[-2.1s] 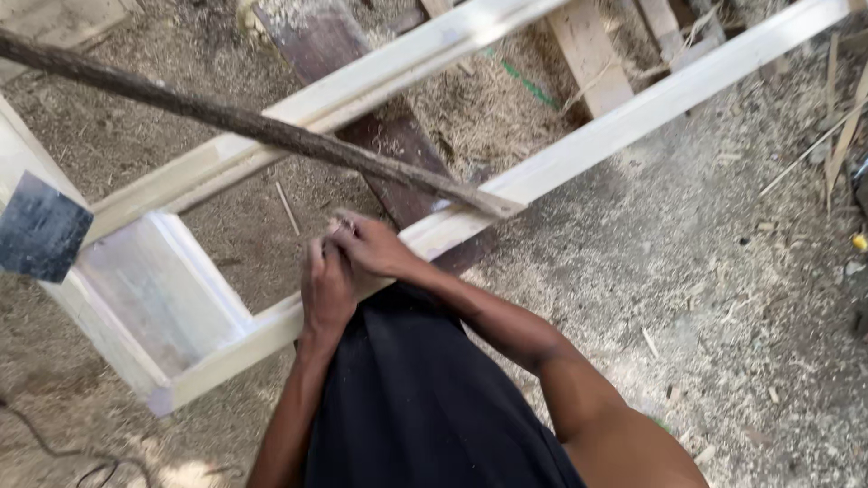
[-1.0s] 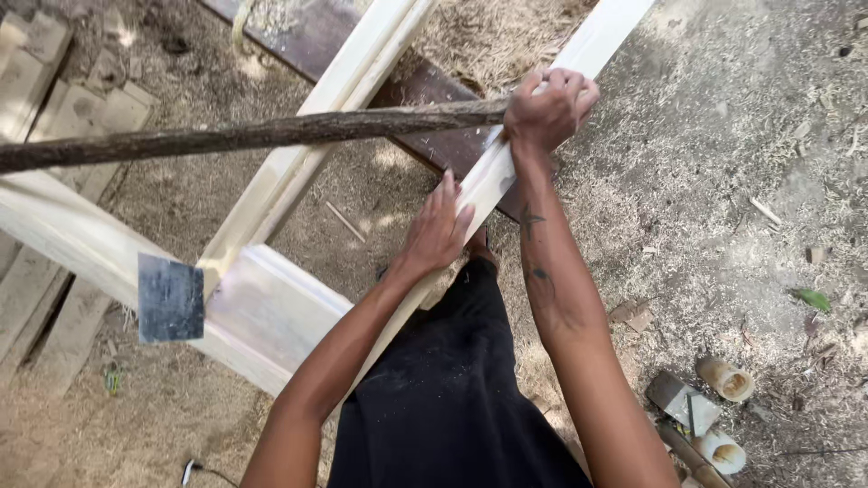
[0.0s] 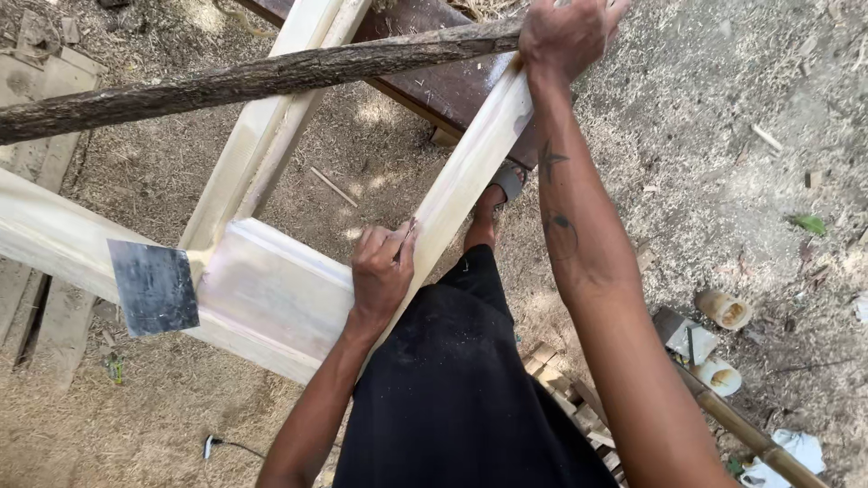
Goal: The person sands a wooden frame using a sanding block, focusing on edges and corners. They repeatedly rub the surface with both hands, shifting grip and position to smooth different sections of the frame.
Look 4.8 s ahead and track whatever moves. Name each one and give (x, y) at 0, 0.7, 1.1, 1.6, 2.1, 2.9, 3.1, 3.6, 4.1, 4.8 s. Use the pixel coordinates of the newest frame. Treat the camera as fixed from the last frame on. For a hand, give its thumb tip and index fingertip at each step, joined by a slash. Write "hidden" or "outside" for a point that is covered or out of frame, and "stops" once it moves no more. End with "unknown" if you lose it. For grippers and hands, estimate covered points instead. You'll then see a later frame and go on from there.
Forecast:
small folded reddish sandpaper: (410, 226) (468, 152) (436, 203) (427, 219) (461, 162) (444, 177) (502, 92) (478, 127) (456, 148) (487, 106)
left hand: (412, 238)/(406, 225) (463, 165)/(462, 159) (437, 206)/(440, 195) (433, 212)/(433, 206) (465, 164)/(462, 161) (449, 174)/(449, 167) (499, 107)/(495, 109) (475, 131)/(473, 131) (460, 152)/(460, 150) (484, 116)/(482, 116)

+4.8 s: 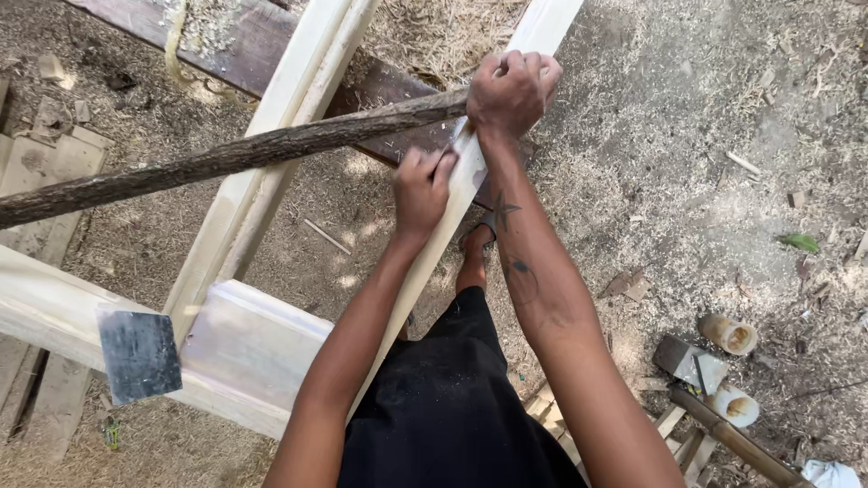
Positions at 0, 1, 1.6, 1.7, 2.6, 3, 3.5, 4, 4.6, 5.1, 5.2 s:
small folded reddish sandpaper: (449, 153) (444, 160) (455, 143) (445, 162) (403, 240) (409, 235) (462, 144) (408, 245) (407, 261) (421, 256) (428, 242)
left hand: (447, 163)/(446, 163) (442, 171)/(441, 169) (453, 150)/(451, 148) (445, 172)/(444, 169) (406, 243)/(404, 240) (412, 239)/(412, 234) (463, 154)/(458, 156) (408, 247)/(409, 245) (409, 263)/(408, 257) (425, 267)/(419, 249) (437, 253)/(429, 235)
right hand: (499, 56)/(498, 71) (504, 52)/(503, 65) (504, 53)/(502, 67) (505, 54)/(503, 67) (505, 53)/(504, 67) (499, 54)/(498, 70) (500, 62)/(498, 77) (498, 61)/(497, 78) (507, 57)/(507, 69) (515, 58)/(513, 72) (516, 59)/(514, 74)

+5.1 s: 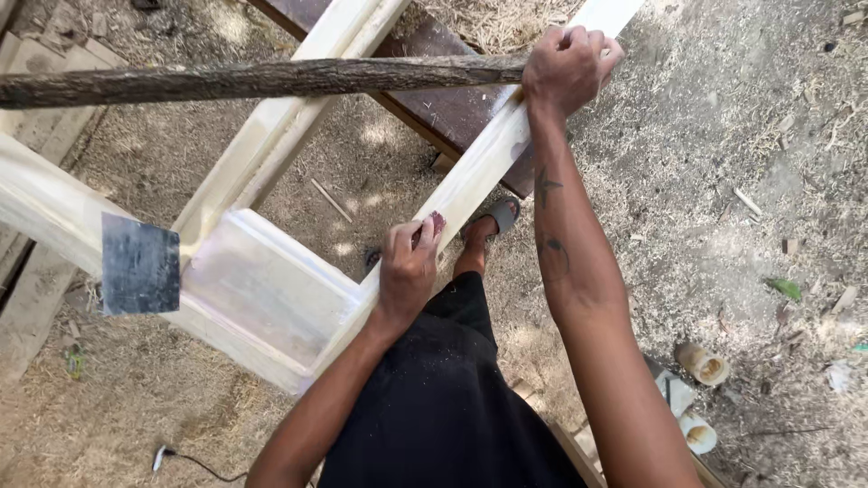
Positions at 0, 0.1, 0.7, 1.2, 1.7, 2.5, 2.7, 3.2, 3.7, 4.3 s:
small folded reddish sandpaper: (434, 222) (443, 210) (458, 203) (442, 220) (461, 196) (486, 162) (500, 152) (482, 164) (495, 134) (478, 165)
left hand: (436, 234)/(433, 215) (449, 222)/(445, 202) (449, 222)/(452, 199) (442, 236)/(442, 213) (454, 220)/(457, 206) (479, 186)/(489, 166) (488, 175)/(497, 156) (476, 178)/(486, 154) (489, 158)/(496, 141) (472, 180)/(481, 163)

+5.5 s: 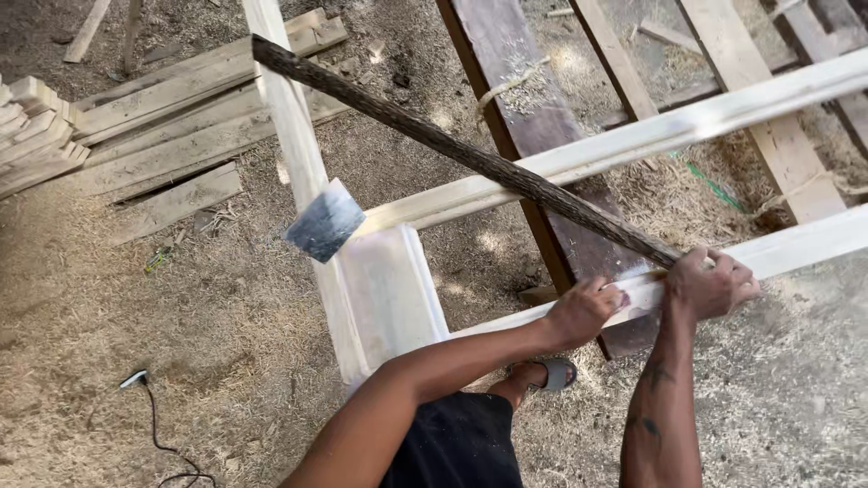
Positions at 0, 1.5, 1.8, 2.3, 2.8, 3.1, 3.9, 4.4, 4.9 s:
small folded reddish sandpaper: (620, 297) (622, 275) (471, 353) (430, 358) (454, 362) (617, 290) (617, 296) (569, 296) (474, 332)
left hand: (610, 301)/(621, 293) (393, 348)/(385, 339) (391, 350)/(384, 339) (376, 357)/(376, 348) (375, 352)/(377, 346) (381, 354)/(381, 351) (539, 347)/(536, 316) (428, 371)/(427, 356) (378, 364)/(374, 354)
right hand: (704, 249)/(714, 256) (584, 303)/(599, 275) (482, 348)/(489, 308) (442, 358)/(450, 322) (468, 355)/(481, 317) (588, 317)/(611, 284) (581, 317)/(603, 282) (545, 316)/(551, 289) (466, 357)/(466, 323)

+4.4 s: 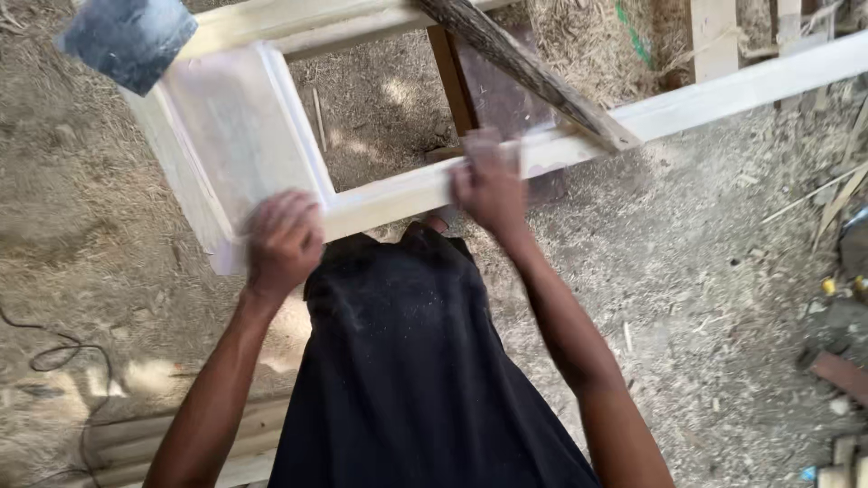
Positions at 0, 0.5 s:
small folded reddish sandpaper: (481, 152) (379, 179)
left hand: (320, 218)/(320, 201) (255, 205)/(250, 194)
right hand: (455, 170)/(464, 144) (366, 205)/(369, 167)

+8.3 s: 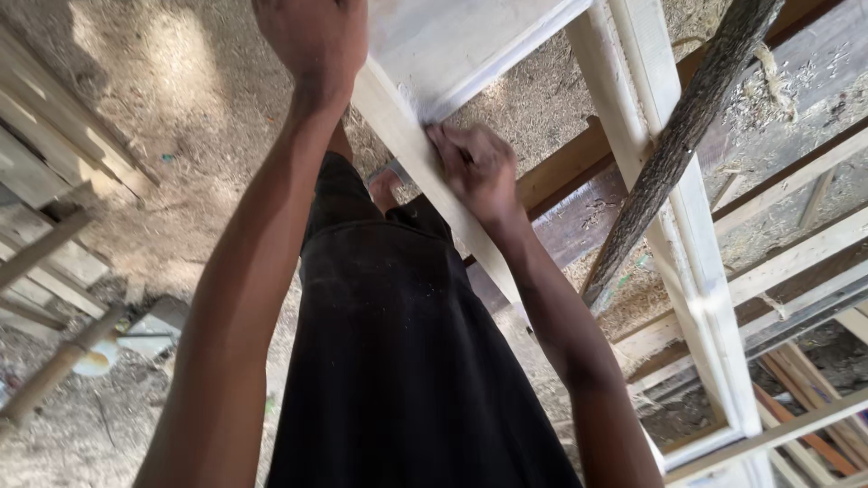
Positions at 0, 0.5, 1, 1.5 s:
small folded reddish sandpaper: (435, 131) (462, 161) (470, 163) (479, 160)
right hand: (443, 146)/(454, 146) (462, 168)/(465, 162) (479, 153)/(466, 135) (465, 180)/(473, 140)

